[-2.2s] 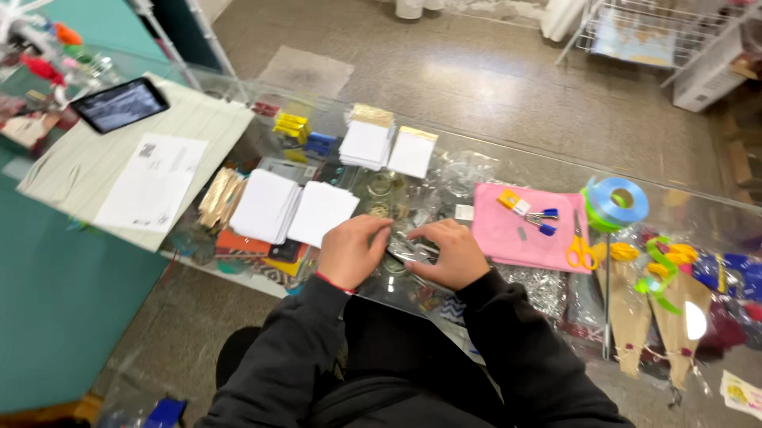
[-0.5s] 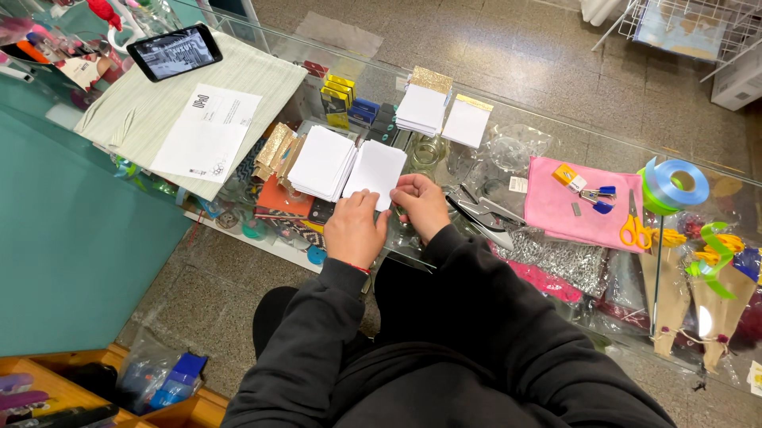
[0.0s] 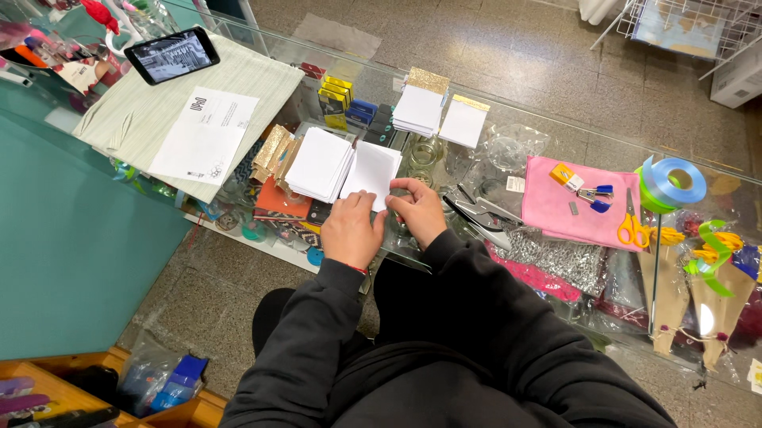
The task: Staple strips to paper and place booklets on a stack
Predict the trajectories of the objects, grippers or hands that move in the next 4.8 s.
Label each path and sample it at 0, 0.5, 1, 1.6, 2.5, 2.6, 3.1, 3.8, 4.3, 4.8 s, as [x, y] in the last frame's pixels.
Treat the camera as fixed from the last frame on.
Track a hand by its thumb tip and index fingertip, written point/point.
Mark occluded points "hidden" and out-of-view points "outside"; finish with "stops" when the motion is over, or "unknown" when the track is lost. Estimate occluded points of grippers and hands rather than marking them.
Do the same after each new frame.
bunch of white paper sheets: [371, 175] [374, 175] [404, 199] [449, 201] [447, 206] [447, 205] [445, 205] [446, 206] [459, 203] [450, 208]
white paper sheet: hidden hidden [380, 169] [380, 169] [380, 169] [380, 169] [382, 166] [384, 132] [458, 201] hidden
left hand: [384, 214]/[373, 198] [385, 217]/[374, 198] [392, 208]/[383, 190] [431, 210]/[431, 193] [390, 193]/[373, 189] [387, 190]/[370, 187] [384, 185]/[369, 182] [358, 144]/[353, 151] [431, 206]/[433, 204] [408, 207]/[408, 185]
right hand: [388, 200]/[390, 186] [386, 196]/[392, 177] [417, 206]/[416, 199] [458, 211]/[458, 191] [460, 208]/[452, 201] [459, 208]/[452, 202] [458, 208]/[451, 201] [460, 206]/[454, 198] [470, 207]/[475, 191] [464, 209]/[458, 203]

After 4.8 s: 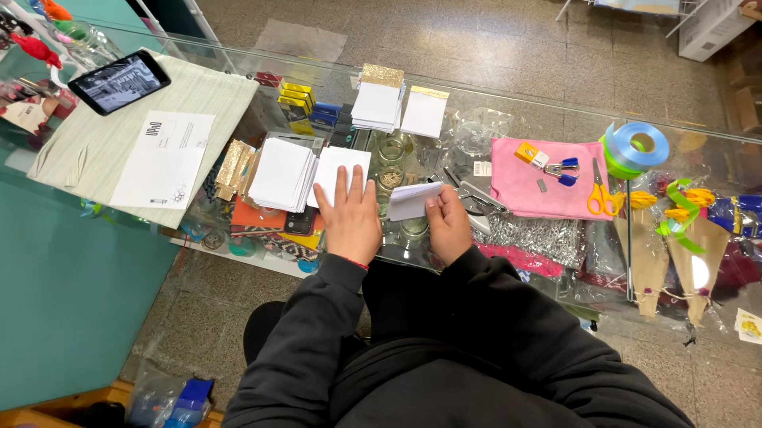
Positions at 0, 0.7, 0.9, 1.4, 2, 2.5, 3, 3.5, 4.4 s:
bunch of white paper sheets: [414, 201] [409, 201] [410, 203] [406, 202] [409, 201] [414, 201] [404, 205] [401, 211] [400, 225]
gold glitter strip: hidden hidden hidden hidden hidden hidden [231, 159] [285, 134] [397, 196]
left hand: [373, 206]/[370, 183] [398, 210]/[394, 195] [404, 214]/[396, 199] [401, 211]/[398, 196] [401, 213]/[400, 198] [392, 206]/[388, 195] [237, 179]/[214, 165] [280, 155]/[273, 140] [388, 204]/[383, 196]
right hand: [430, 200]/[423, 194] [426, 206]/[423, 196] [421, 208]/[425, 181] [414, 216]/[414, 185] [419, 213]/[435, 168] [424, 205]/[420, 191] [417, 203]/[413, 199] [413, 205]/[409, 202] [407, 213]/[405, 211]

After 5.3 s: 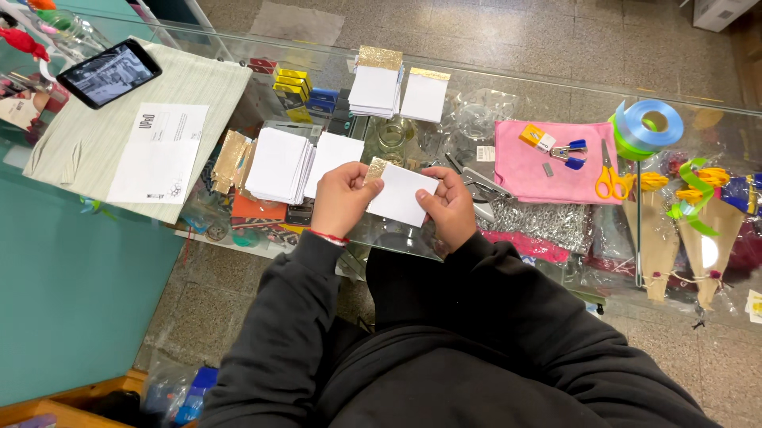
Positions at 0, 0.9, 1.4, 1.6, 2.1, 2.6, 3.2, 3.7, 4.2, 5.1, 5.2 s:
black and silver stapler: [479, 197] [479, 197] [479, 197] [479, 197] [479, 197] [479, 197] [479, 197] [464, 192] [461, 195] [449, 193] [448, 193]
bunch of white paper sheets: [400, 194] [418, 164] [412, 169] [406, 171] [400, 172] [403, 173] [406, 167] [397, 160] [395, 153] [413, 135] [413, 135]
gold glitter strip: [374, 174] [407, 193] [405, 202] [398, 204] [398, 205] [414, 202] [421, 196] [417, 185] [418, 176] [441, 163] [441, 162]
left hand: [378, 184]/[374, 182] [379, 200]/[385, 163] [396, 185]/[397, 183] [381, 178]/[389, 176] [380, 180]/[383, 177] [389, 186]/[391, 187] [412, 199]/[409, 200] [406, 189]/[404, 188] [407, 181]/[404, 181] [425, 169]/[418, 168] [425, 169]/[420, 168]
right hand: [419, 191]/[425, 173] [429, 189]/[423, 207] [417, 193]/[410, 212] [413, 195]/[409, 214] [417, 193]/[410, 206] [430, 185]/[424, 179] [432, 186]/[427, 175] [451, 193]/[476, 161] [444, 197]/[474, 174] [440, 196]/[440, 189] [439, 195]/[441, 191]

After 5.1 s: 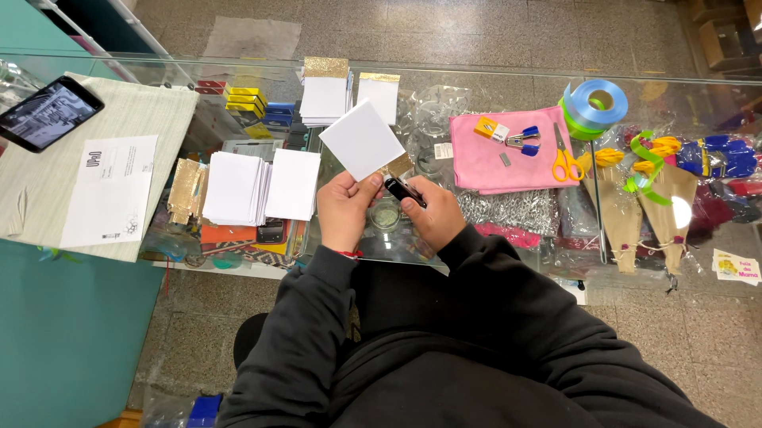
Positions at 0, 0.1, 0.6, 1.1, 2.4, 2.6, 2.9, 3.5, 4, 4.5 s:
black and silver stapler: [408, 196] [407, 196] [409, 195] [414, 191] [398, 193] [393, 199] [391, 200] [399, 201] stops
bunch of white paper sheets: [364, 143] [364, 142] [362, 142] [369, 141] [335, 143] [325, 144] [339, 154] [378, 171] [384, 140] [379, 98]
gold glitter strip: [396, 166] [396, 166] [397, 164] [394, 170] [367, 164] [355, 167] [347, 189] [360, 150] [370, 121] [385, 73]
left hand: [380, 175]/[375, 174] [381, 175]/[376, 174] [381, 174]/[376, 173] [409, 193]/[373, 157] [353, 175]/[352, 168] [343, 178]/[338, 171] [347, 187]/[333, 174] [346, 194]/[353, 164] [356, 189]/[334, 154] [360, 202]/[356, 179]
right hand: [400, 200]/[401, 192] [399, 199]/[402, 194] [400, 200]/[402, 194] [404, 195]/[407, 199] [387, 207]/[402, 183] [380, 213]/[402, 182] [382, 217]/[403, 183] [384, 200]/[406, 153] [399, 145]/[399, 137] [388, 104]/[395, 103]

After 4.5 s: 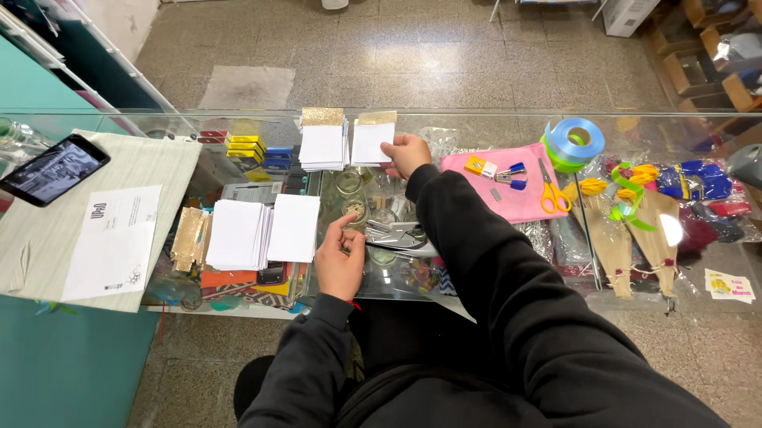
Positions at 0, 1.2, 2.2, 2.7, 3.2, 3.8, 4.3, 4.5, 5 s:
black and silver stapler: [399, 239] [399, 239] [399, 239] [427, 237] [437, 236] stops
left hand: [359, 239]/[354, 217] [361, 239]/[356, 219] [378, 246]/[377, 239] [374, 243]/[376, 237] [364, 239]/[371, 234] [323, 248]/[303, 244] [312, 243]/[301, 242] stops
right hand: [381, 144]/[387, 143] [383, 151]/[392, 144] [380, 227]/[382, 205] [420, 246]/[423, 214] [389, 257]/[380, 240] [360, 255]/[351, 247] [358, 258]/[351, 249] [340, 244]/[330, 236] [332, 218]/[327, 203]

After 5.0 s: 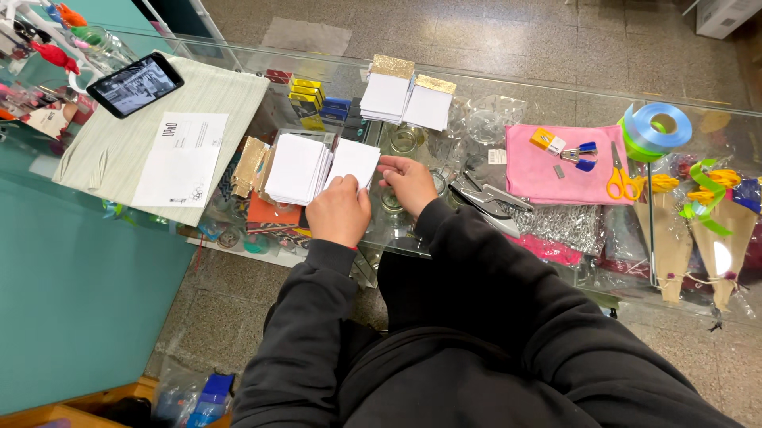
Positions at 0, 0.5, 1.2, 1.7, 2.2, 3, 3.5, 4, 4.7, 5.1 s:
bunch of white paper sheets: [354, 166] [354, 167] [351, 168] [350, 169] [349, 168] [363, 177] [415, 190] [424, 179] stops
left hand: [362, 192]/[354, 193] [368, 197]/[356, 195] [361, 197]/[354, 191] [363, 203]/[355, 194] [364, 203]/[356, 194] [356, 197]/[332, 166] [398, 205]/[396, 191] [369, 190]/[353, 180] [373, 182]/[351, 167] [371, 178]/[351, 161]
right hand: [385, 173]/[381, 159] [385, 179]/[377, 161] [374, 179]/[369, 177] [378, 179]/[377, 155] [373, 180]/[369, 164] [382, 183]/[383, 181] [427, 191]/[425, 183] [436, 181]/[429, 176] stops

